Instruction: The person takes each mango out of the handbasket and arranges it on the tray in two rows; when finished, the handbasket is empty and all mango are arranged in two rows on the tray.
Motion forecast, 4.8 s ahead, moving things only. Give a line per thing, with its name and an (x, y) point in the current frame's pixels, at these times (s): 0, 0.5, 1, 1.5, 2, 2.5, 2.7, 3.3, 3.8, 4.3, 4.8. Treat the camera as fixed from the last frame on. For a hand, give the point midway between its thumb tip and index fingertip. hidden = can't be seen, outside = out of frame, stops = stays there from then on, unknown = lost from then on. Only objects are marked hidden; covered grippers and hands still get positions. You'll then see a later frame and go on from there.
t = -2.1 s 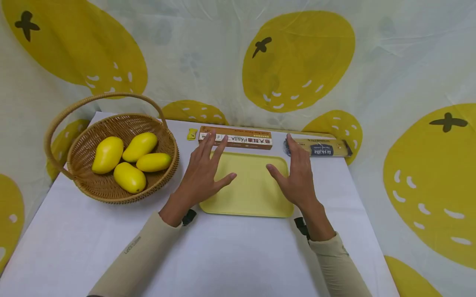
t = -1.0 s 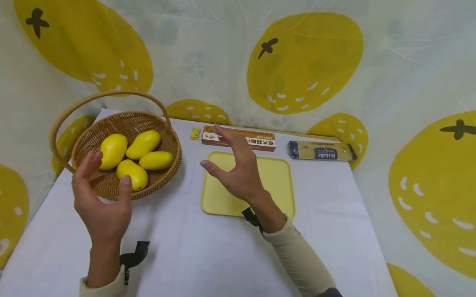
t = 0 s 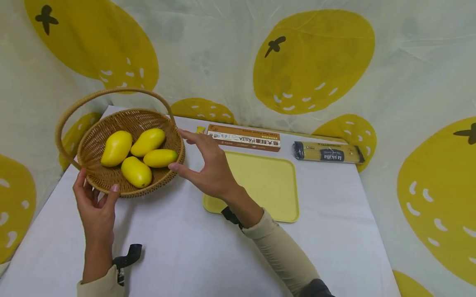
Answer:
yellow mango: (160, 158) (160, 158) (160, 158) (159, 158) (158, 160) (157, 162) (157, 162) (155, 161) (155, 158) (171, 152) (193, 148)
left hand: (104, 177) (110, 181) (114, 183) stops
right hand: (178, 150) (169, 152) (158, 158) (154, 158) (157, 161) (158, 163) (157, 163) (155, 162) (156, 158) (171, 151) (194, 148)

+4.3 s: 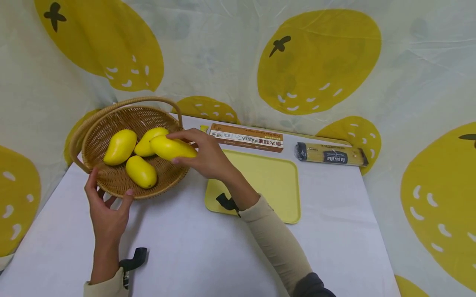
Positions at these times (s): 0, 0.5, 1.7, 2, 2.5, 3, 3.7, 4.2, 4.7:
yellow mango: (173, 149) (195, 146) (230, 155) (230, 158) (230, 158) (229, 159) (227, 156) stops
right hand: (173, 149) (196, 146) (233, 154) (234, 156) (234, 157) (233, 157) (231, 155) (230, 150) (208, 146)

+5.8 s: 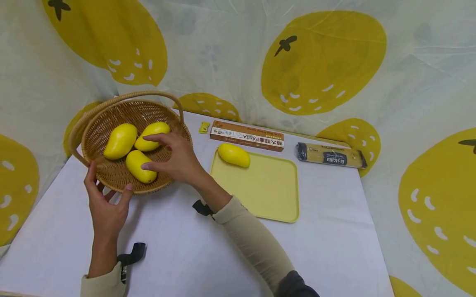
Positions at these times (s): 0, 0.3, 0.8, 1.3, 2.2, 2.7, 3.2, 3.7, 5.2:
yellow mango: (141, 167) (141, 167) (140, 167) (140, 168) (139, 171) (142, 164) (153, 157) (174, 152) (239, 150)
right hand: (146, 153) (137, 156) (132, 161) (134, 165) (134, 168) (138, 161) (152, 156) (175, 151) (243, 149)

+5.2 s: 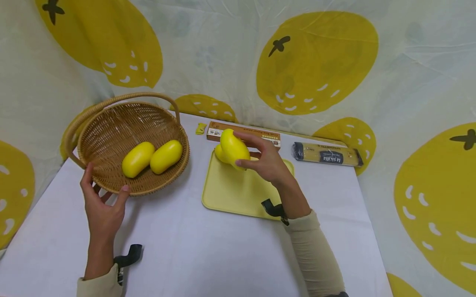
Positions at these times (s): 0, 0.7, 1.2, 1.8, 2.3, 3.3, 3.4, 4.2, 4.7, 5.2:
yellow mango: (234, 149) (255, 157) (264, 160) (270, 163) stops
right hand: (239, 148) (261, 155) (270, 159) (275, 163) (276, 164) (266, 159) (262, 158) (226, 155) (199, 151) (174, 149)

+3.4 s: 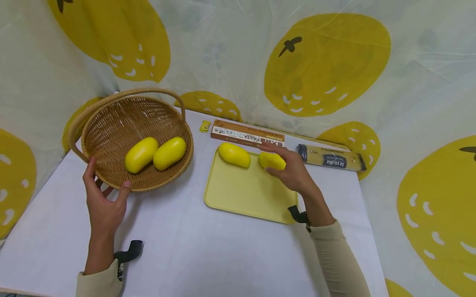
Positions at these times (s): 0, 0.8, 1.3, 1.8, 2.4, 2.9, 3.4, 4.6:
right hand: (267, 159) (232, 155) (205, 150) (180, 147) (161, 151) (165, 152) stops

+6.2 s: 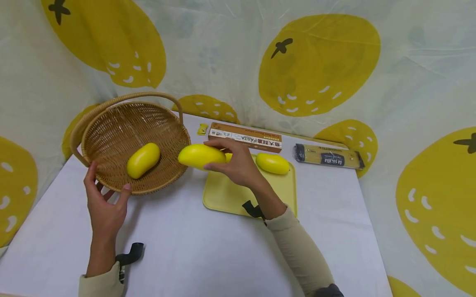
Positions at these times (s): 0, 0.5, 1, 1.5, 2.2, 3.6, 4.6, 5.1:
yellow mango: (202, 157) (217, 169) (224, 181) (226, 184) (227, 179) stops
right hand: (208, 155) (224, 168) (229, 179) (231, 181) (232, 172) (168, 153) (137, 161) (138, 162)

